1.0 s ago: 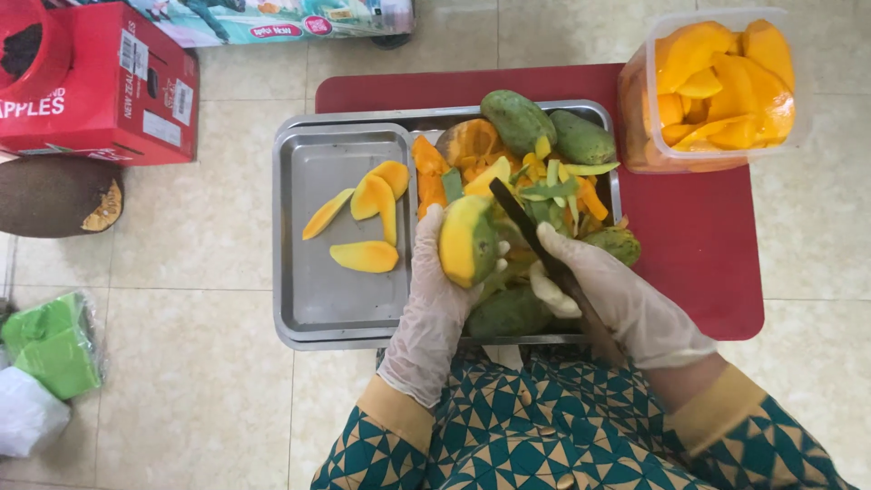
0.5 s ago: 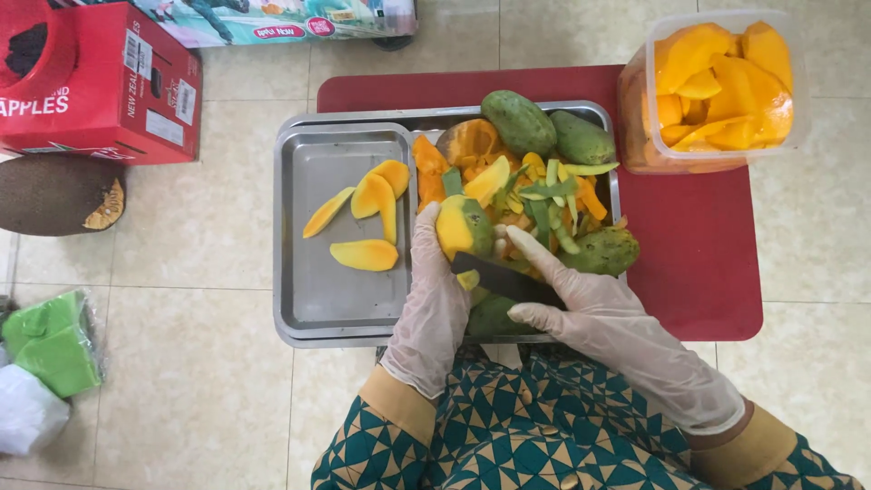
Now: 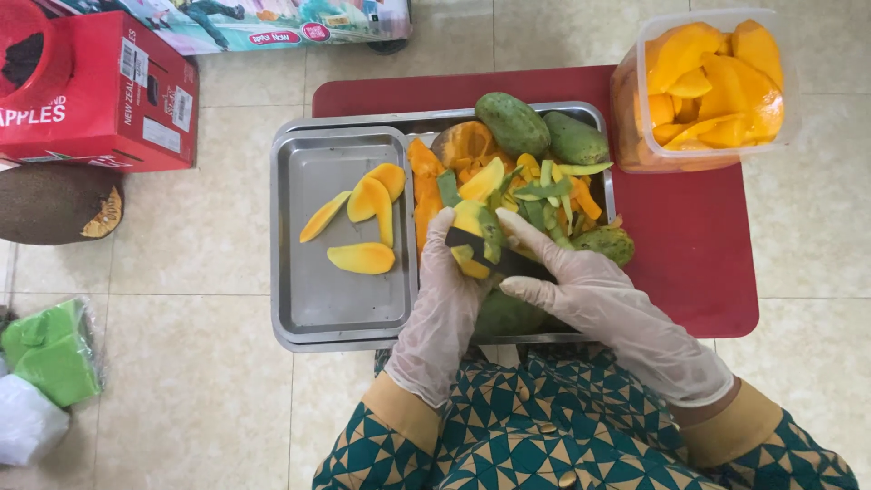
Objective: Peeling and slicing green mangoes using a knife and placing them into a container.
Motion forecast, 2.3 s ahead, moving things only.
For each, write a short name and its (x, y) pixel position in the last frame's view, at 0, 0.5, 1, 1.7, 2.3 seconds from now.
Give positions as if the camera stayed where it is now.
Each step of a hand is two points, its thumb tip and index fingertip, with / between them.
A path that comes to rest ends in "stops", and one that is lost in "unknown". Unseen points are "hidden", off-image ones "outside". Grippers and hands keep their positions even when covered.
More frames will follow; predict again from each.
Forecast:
dark-bladed knife with wooden handle: (533, 271) (528, 259) (523, 259) (531, 254) (550, 267)
left hand: (448, 206)/(472, 212) (449, 201)/(464, 200) (445, 198)/(461, 194) (443, 210)/(458, 202) (452, 217)/(486, 219)
right hand: (503, 279)/(503, 210) (496, 262)/(497, 203) (495, 265)/(496, 207) (499, 257)/(498, 213) (546, 214)/(535, 283)

